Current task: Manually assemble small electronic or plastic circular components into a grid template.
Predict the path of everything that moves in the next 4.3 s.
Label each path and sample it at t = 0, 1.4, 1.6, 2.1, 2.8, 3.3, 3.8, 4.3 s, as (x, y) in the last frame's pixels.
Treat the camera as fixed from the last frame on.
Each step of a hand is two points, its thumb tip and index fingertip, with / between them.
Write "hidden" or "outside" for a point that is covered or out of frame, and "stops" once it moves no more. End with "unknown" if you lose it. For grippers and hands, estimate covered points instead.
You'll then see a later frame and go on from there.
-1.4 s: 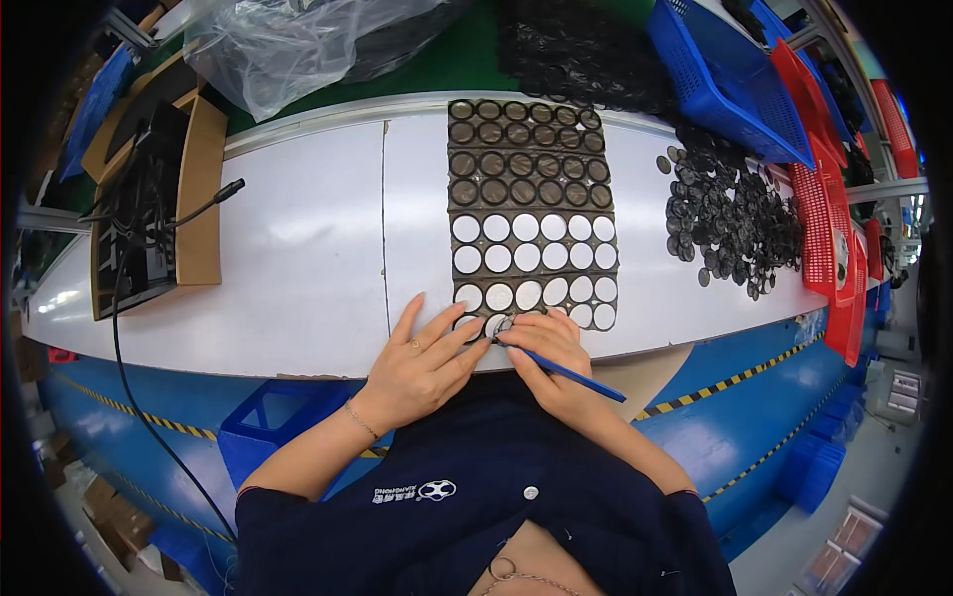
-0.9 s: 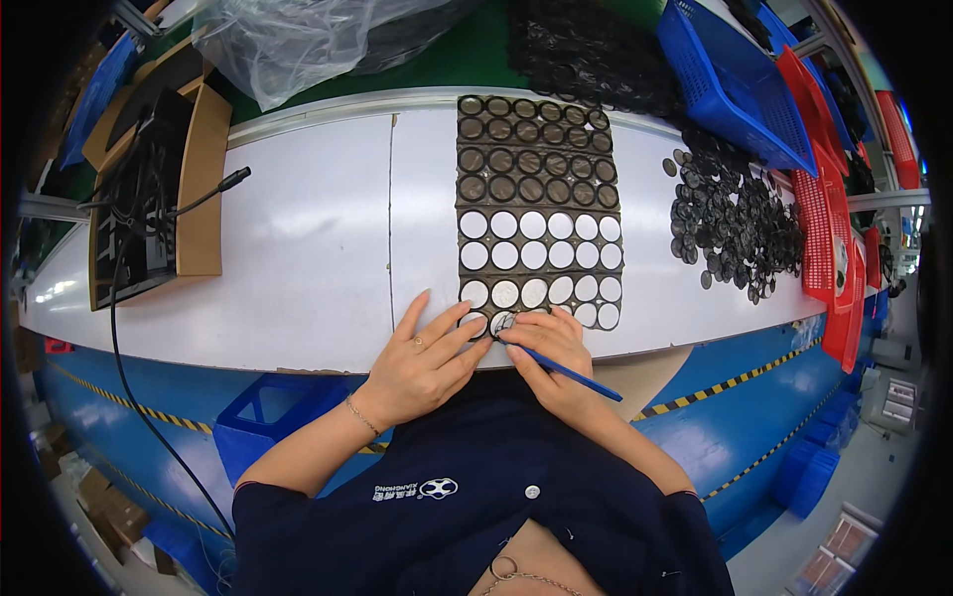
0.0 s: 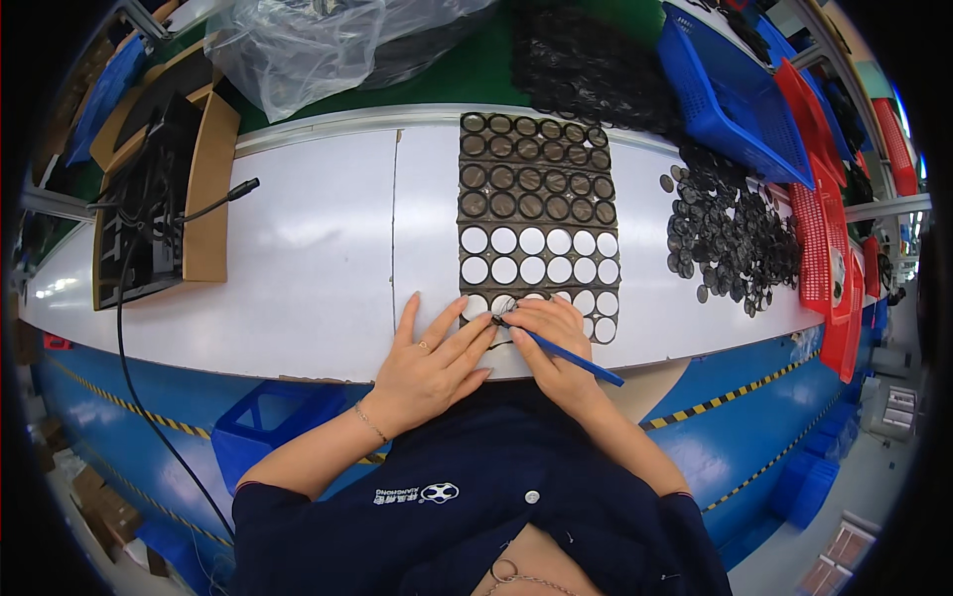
blue tweezers: (567, 355) (569, 323) (537, 357) (569, 283) (564, 285) (571, 281) (592, 241) (548, 271)
bunch of thin black rings: (503, 313) (505, 273) (505, 267) (506, 245) (504, 246) (503, 247) (555, 181) (477, 248)
left hand: (481, 373)/(491, 332) (489, 352)/(490, 305) stops
right hand: (513, 334)/(508, 317) (512, 302)/(507, 281) (513, 294)/(508, 270) (514, 267)/(508, 251) (519, 246)/(517, 226) (515, 265)/(508, 249) (548, 206)/(547, 184) (489, 263)/(483, 249)

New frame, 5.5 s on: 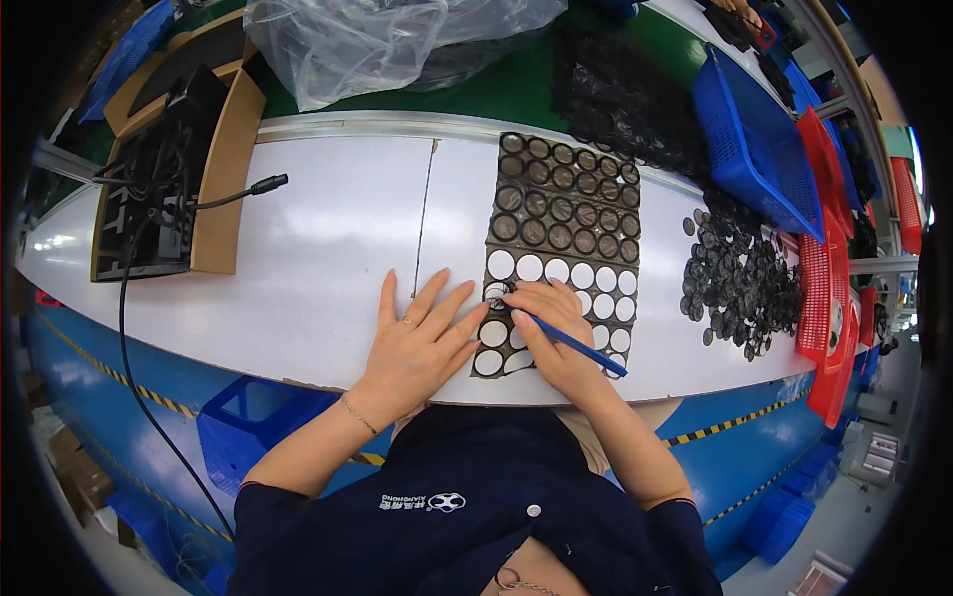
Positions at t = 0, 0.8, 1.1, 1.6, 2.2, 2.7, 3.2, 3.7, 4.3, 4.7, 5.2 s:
blue tweezers: (567, 341) (522, 384) (587, 342) (560, 365) (535, 390) (580, 376) (551, 386) (548, 390) (516, 440) (672, 303) (802, 165)
bunch of thin black rings: (499, 299) (494, 289) (522, 297) (492, 342) (492, 333) (509, 336) (483, 363) (481, 365) (490, 349) (608, 251) (767, 157)
left hand: (469, 343)/(482, 307) (466, 348)/(481, 318) (461, 351)/(478, 322) (450, 370)/(473, 351) stops
right hand: (517, 316)/(511, 298) (504, 316)/(499, 295) (535, 310)/(531, 290) (503, 355)/(496, 340) (492, 365)/(487, 344) (526, 347)/(521, 329) (494, 377)/(490, 361) (491, 379)/(487, 363) (492, 380)/(488, 356) (633, 263)/(624, 246) (775, 148)/(763, 159)

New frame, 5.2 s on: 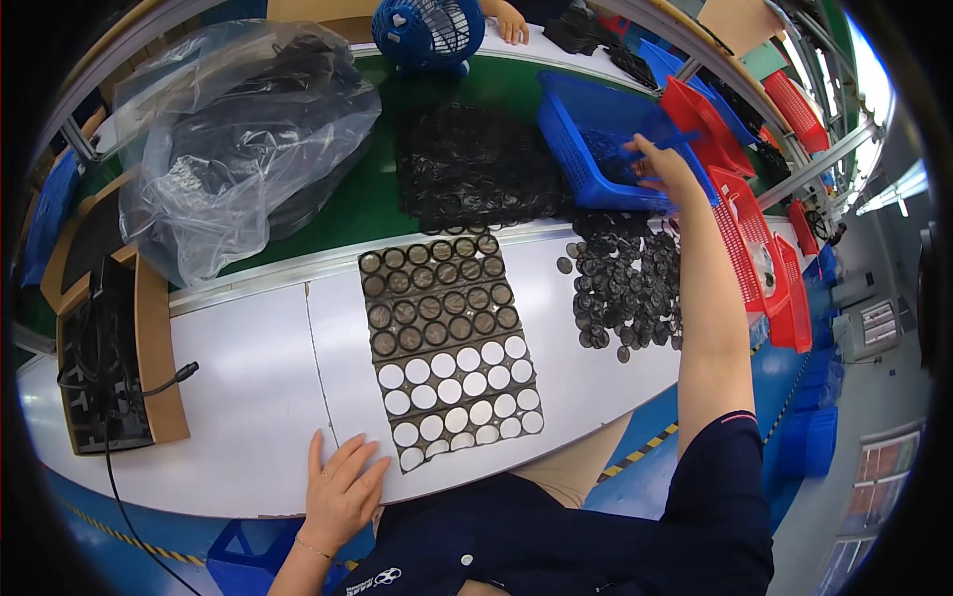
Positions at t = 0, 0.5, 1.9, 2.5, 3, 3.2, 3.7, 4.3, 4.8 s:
blue tweezers: (663, 142) (640, 126) (528, 397) (523, 474) (594, 364) (571, 383) (570, 389) (564, 399) (613, 355)
black molded grid sheet: (450, 347) (450, 347) (443, 339) (451, 393) (451, 387) stops
thin dark disc: hidden hidden (510, 364) (510, 364) (510, 364) (510, 364) (510, 364) (510, 364) (582, 309)
left hand: (375, 483)/(384, 463) (367, 477)/(380, 459) (404, 450)/(404, 446) (430, 516)/(426, 506) (464, 443)/(467, 426) (480, 411)/(490, 384) stops
right hand: (628, 140)/(623, 155) (629, 139)/(627, 156) (540, 409)/(539, 391) (552, 468)/(540, 453) (562, 357)/(539, 362) (533, 365)/(521, 357) (525, 381)/(518, 371) (519, 387)/(514, 372) (577, 326)/(575, 310)

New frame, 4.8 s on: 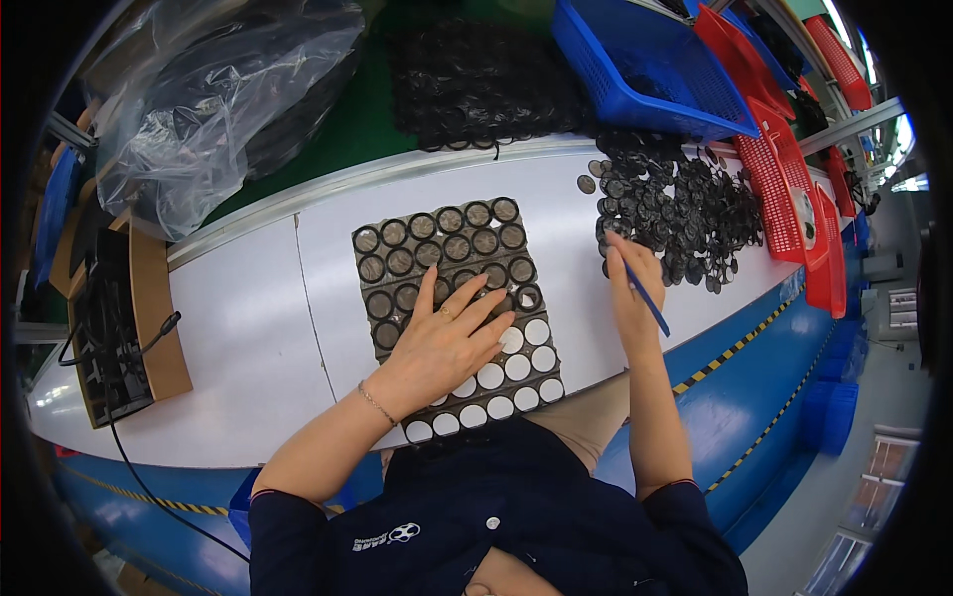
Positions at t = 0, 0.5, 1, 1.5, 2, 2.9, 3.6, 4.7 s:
blue tweezers: (643, 294) (588, 327) (578, 345) (579, 293) (563, 318) (569, 255) (584, 231) (573, 236)
right hand: (603, 257)/(601, 238) (539, 313)/(530, 299) (561, 287)/(562, 268) (529, 281)/(522, 270) (521, 289)/(519, 274) (518, 243)/(510, 236) (542, 206)/(535, 194) (531, 194)/(531, 184)

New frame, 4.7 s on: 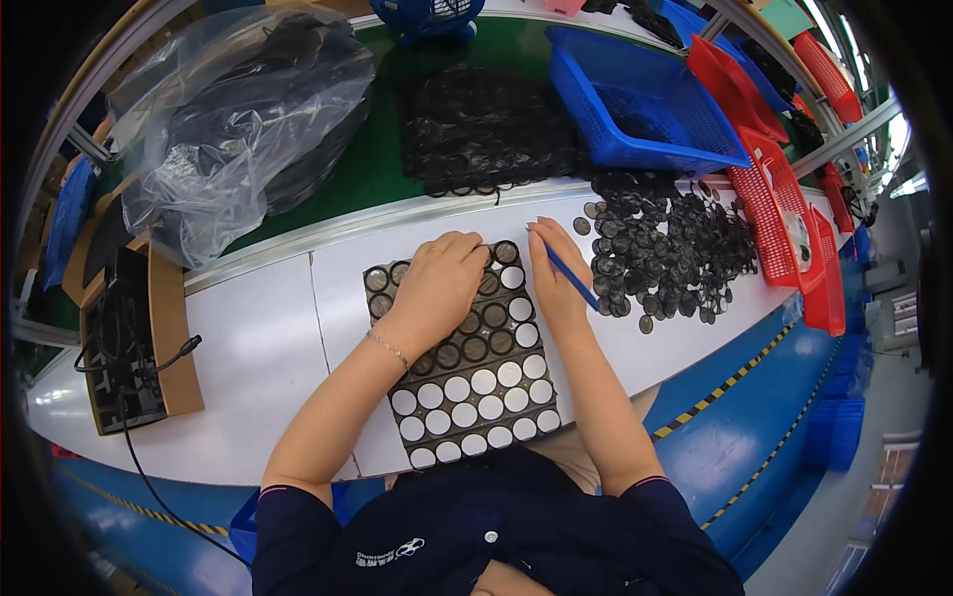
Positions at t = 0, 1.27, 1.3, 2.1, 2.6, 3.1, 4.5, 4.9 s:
blue tweezers: (570, 276) (529, 302) (544, 292) (543, 268) (535, 289) (549, 295) (559, 323) (526, 372)
thin dark disc: (477, 256) (477, 256) (477, 256) (477, 256) (497, 243) hidden hidden hidden
left hand: (478, 275)/(485, 250) (476, 300)/(488, 267) (476, 300)/(488, 267) (463, 315)/(469, 277) (463, 315)/(468, 279) (462, 322)/(469, 296) (459, 337)/(473, 323) (459, 337)/(473, 323)
right hand: (531, 236)/(531, 227) (527, 247)/(525, 235) (540, 239)/(537, 227) (490, 262)/(485, 256) (525, 245)/(527, 229) (497, 287)/(491, 279) (504, 318)/(498, 310) (495, 328)/(494, 310)

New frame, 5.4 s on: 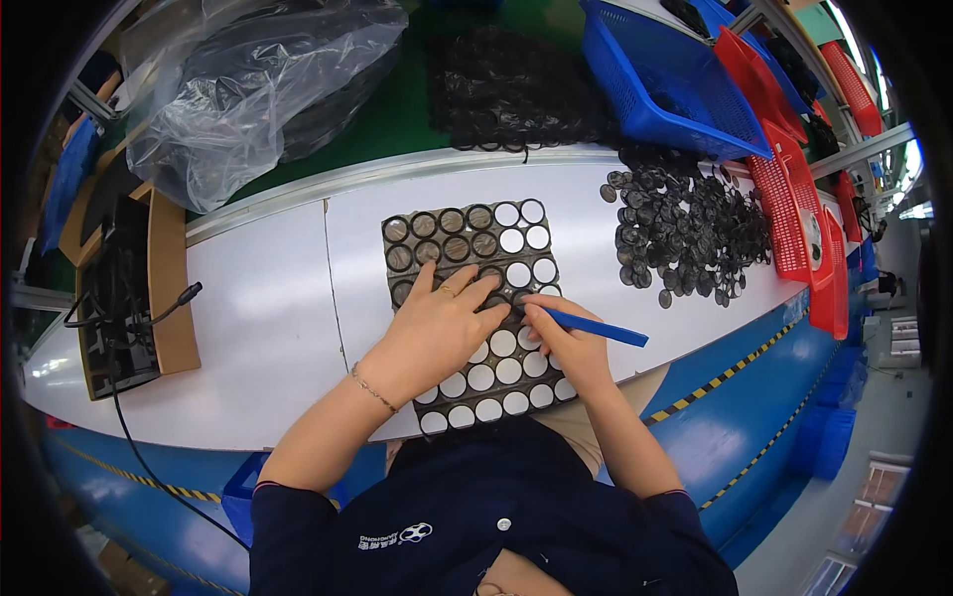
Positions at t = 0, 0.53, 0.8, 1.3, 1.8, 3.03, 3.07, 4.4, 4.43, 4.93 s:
blue tweezers: (588, 325) (540, 368) (667, 286) (570, 334) (565, 333) (556, 298) (556, 298) (546, 268) (540, 283) (581, 238)
thin dark disc: (523, 301) (514, 303) (644, 235) hidden hidden hidden hidden hidden hidden hidden
left hand: (481, 330)/(498, 308) (475, 342)/(497, 315) (479, 342)/(500, 316) (470, 324)/(483, 282) (463, 329)/(476, 313) (460, 317)/(473, 299) (461, 317)/(473, 299) unknown
right hand: (532, 310)/(526, 299) (515, 318)/(516, 302) (635, 246)/(640, 235) (513, 322)/(505, 309) (508, 322)/(499, 306) (498, 286)/(492, 276) (498, 287)/(492, 276) (489, 258)/(489, 241) (488, 260)/(489, 240) (520, 219)/(513, 213)

